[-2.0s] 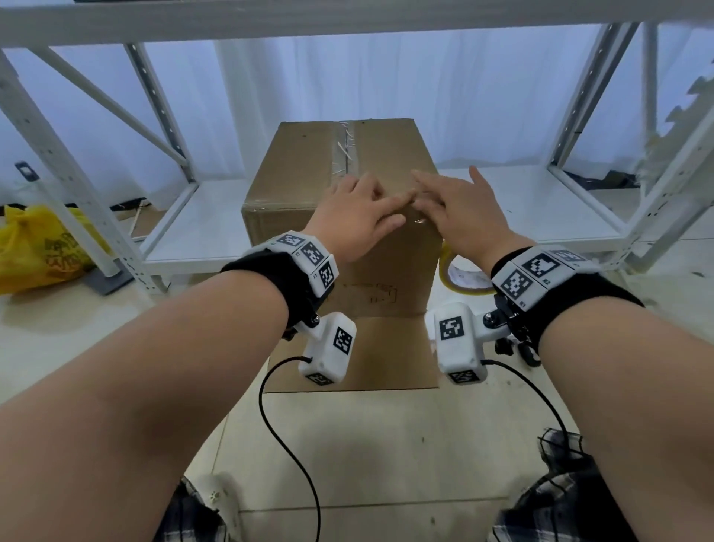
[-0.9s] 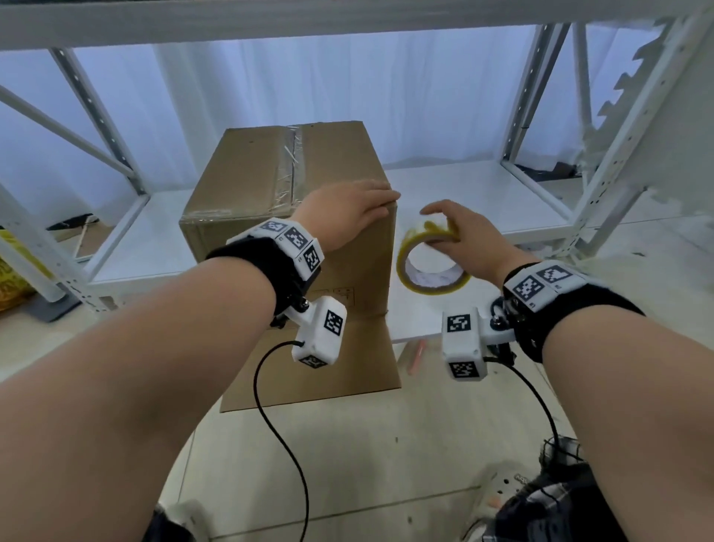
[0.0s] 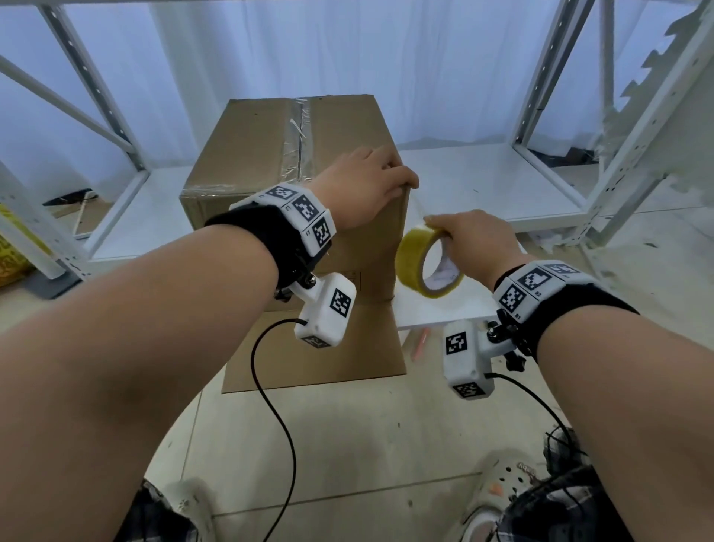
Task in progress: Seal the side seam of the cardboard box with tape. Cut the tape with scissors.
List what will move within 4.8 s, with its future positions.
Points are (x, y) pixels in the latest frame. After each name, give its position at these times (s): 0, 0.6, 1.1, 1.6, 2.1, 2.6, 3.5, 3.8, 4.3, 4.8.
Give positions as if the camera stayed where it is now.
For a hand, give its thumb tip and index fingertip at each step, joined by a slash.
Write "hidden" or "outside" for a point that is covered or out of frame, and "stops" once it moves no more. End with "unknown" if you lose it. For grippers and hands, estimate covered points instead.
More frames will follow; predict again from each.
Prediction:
brown cardboard box: (299, 207) (299, 207) (299, 207) (298, 200) (302, 195) (304, 197) (302, 190) stops
yellowish roll of clear tape: (430, 262) (426, 263) (410, 269) (403, 268) (389, 263) (391, 268) (392, 246) (390, 245) (393, 269) (399, 269)
black-handled scissors: hidden hidden hidden hidden (508, 261) (512, 268) (518, 278) (505, 278) (451, 224) (446, 182)
left hand: (401, 184)/(413, 179) (403, 185)/(412, 181) (397, 213)/(422, 162) (343, 203)/(333, 169) (333, 193)/(322, 158) (327, 194)/(321, 152) (449, 244)/(456, 239) (432, 257)/(438, 260) (405, 269)/(378, 274) (396, 274)/(381, 266)
right hand: (448, 228)/(423, 214) (421, 227)/(403, 221) (428, 242)/(407, 214) (408, 244)/(400, 223) (407, 243)/(392, 227) (403, 244)/(394, 231) (518, 288)/(526, 259) (504, 285)/(518, 271) (428, 238)/(448, 233) (426, 206)/(441, 191)

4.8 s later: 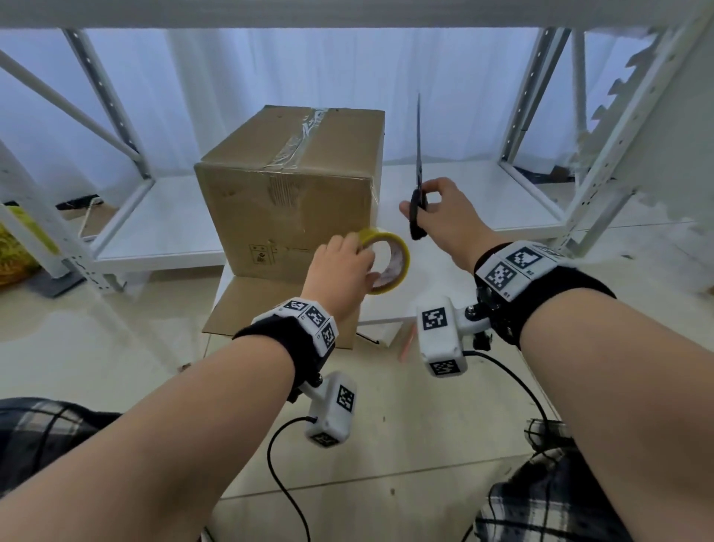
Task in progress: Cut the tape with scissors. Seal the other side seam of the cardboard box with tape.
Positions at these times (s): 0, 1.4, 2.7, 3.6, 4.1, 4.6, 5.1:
yellowish roll of clear tape: (379, 262) (379, 266) (380, 268) (443, 243) (431, 242) (423, 246) (423, 246)
black-handled scissors: (418, 184) (445, 243) (420, 241) (498, 272) (484, 276) stops
left hand: (377, 266)/(365, 260) (381, 252)/(371, 227) (380, 255)/(360, 240) (445, 253)/(435, 237) (431, 262)/(439, 243) (424, 236)/(435, 225) (331, 203)/(343, 159)
right hand: (403, 206)/(417, 194) (428, 268)/(446, 254) (411, 257)/(426, 248) (498, 281)/(518, 286) (494, 282)/(494, 284) (481, 231)/(471, 226) (357, 227)/(386, 190)

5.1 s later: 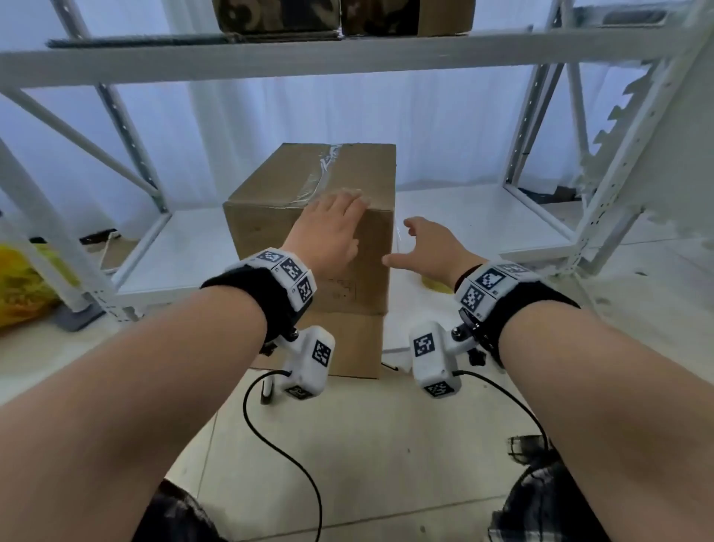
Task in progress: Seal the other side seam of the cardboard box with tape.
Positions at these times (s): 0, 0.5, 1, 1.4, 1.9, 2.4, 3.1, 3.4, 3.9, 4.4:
left hand: (356, 236)/(367, 195) (356, 219)/(367, 198) (353, 218)/(365, 201) (355, 217)/(365, 199) (353, 215)/(365, 198) (354, 216)/(364, 200) (359, 231)/(364, 202) (365, 239)/(362, 205) (390, 218)/(370, 212) (315, 208)/(323, 192)
right hand: (381, 258)/(406, 221) (414, 246)/(410, 255) (395, 250)/(393, 256) (426, 233)/(408, 210) (404, 226)/(387, 229) (388, 228)/(387, 220) (376, 262)/(377, 207) (376, 219)/(375, 203) (386, 205)/(373, 200) (368, 209)/(364, 201)

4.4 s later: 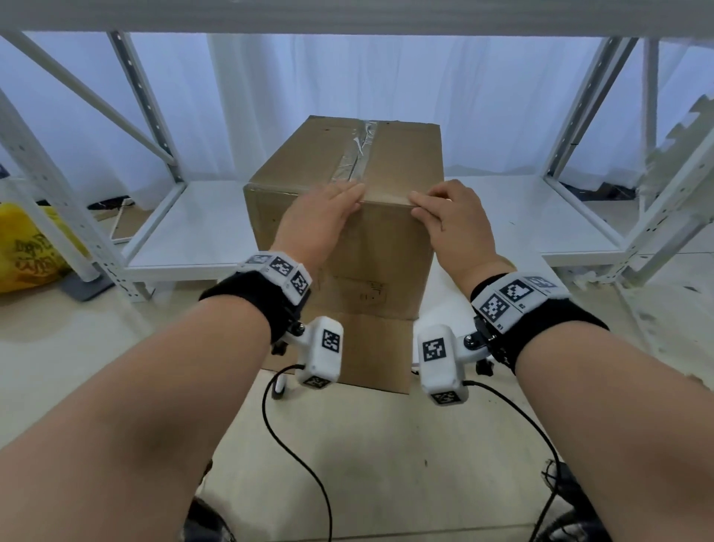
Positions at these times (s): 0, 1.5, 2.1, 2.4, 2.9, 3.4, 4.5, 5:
brown cardboard box: (351, 215) (306, 231) (279, 227) (236, 232) (270, 224) (292, 225) (294, 230) (340, 225)
left hand: (352, 199)/(362, 179) (231, 238)/(224, 225) (269, 249)/(256, 197) (305, 234)/(265, 201) (186, 195)/(166, 198) (214, 206)/(212, 210) (243, 218)/(240, 201) (276, 195)/(260, 188)
right hand: (415, 205)/(410, 193) (353, 187)/(380, 176) (303, 190)/(313, 173) (294, 195)/(294, 199) (365, 186)/(358, 172) (299, 189)/(309, 181) (306, 232)/(295, 213) (409, 193)/(414, 202)

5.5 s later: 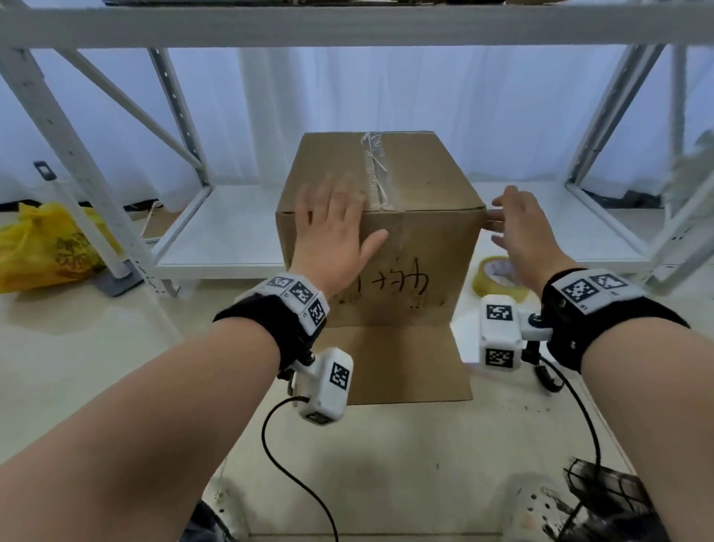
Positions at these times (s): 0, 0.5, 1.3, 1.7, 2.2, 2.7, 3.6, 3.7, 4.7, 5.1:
yellowish roll of clear tape: (501, 278) (506, 278) (542, 168) (421, 223) (374, 200) (377, 196) (404, 191) (403, 190) (389, 250) (389, 250)
left hand: (383, 228)/(362, 196) (443, 244)/(433, 201) (431, 182)/(424, 179) (407, 173)/(421, 164) (344, 155)/(363, 166) (342, 153)/(363, 172) (386, 175)/(385, 174) (385, 173)/(384, 175) (378, 185)/(379, 214) (374, 188)/(380, 221)
right hand: (505, 193)/(493, 202) (511, 300)/(500, 279) (567, 133)/(549, 149) (444, 163)/(427, 185) (415, 173)/(398, 162) (419, 159)/(404, 143) (383, 201)/(399, 120) (384, 196)/(399, 120) (425, 168)/(410, 204) (431, 160)/(423, 199)

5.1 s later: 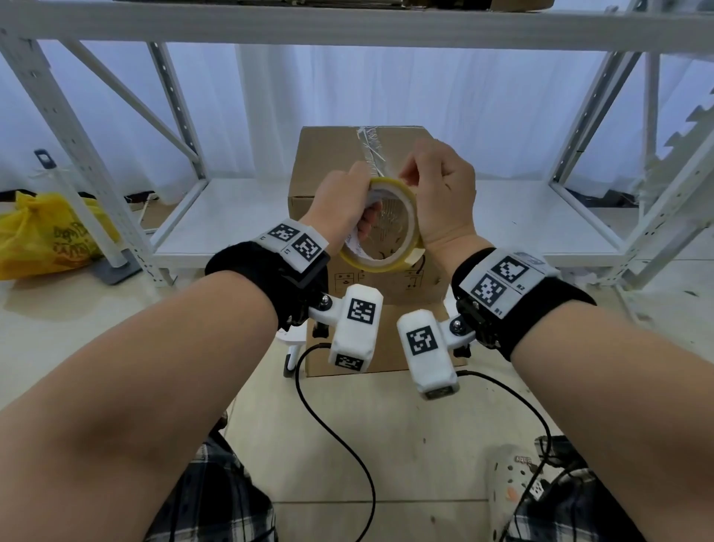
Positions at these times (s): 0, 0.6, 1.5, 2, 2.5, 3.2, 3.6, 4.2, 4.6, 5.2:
yellowish roll of clear tape: (380, 225) (371, 223) (393, 173) (386, 178) (381, 187) (396, 166) (386, 220) (381, 223) (382, 212) (378, 213)
left hand: (368, 174)/(373, 203) (359, 172)/(363, 197) (362, 160)/(363, 166) (354, 170)/(351, 177) (361, 173)/(350, 172) (351, 156)/(352, 160) (346, 174)/(336, 187) (293, 174)/(286, 189) (289, 161)/(280, 183) (263, 166)/(254, 189)
right hand: (418, 149)/(411, 182) (418, 135)/(413, 162) (387, 169)/(390, 175) (373, 168)/(382, 171) (369, 180)/(377, 186) (368, 154)/(393, 148) (354, 185)/(378, 160) (342, 180)/(366, 175) (355, 160)/(372, 172) (345, 160)/(365, 163)

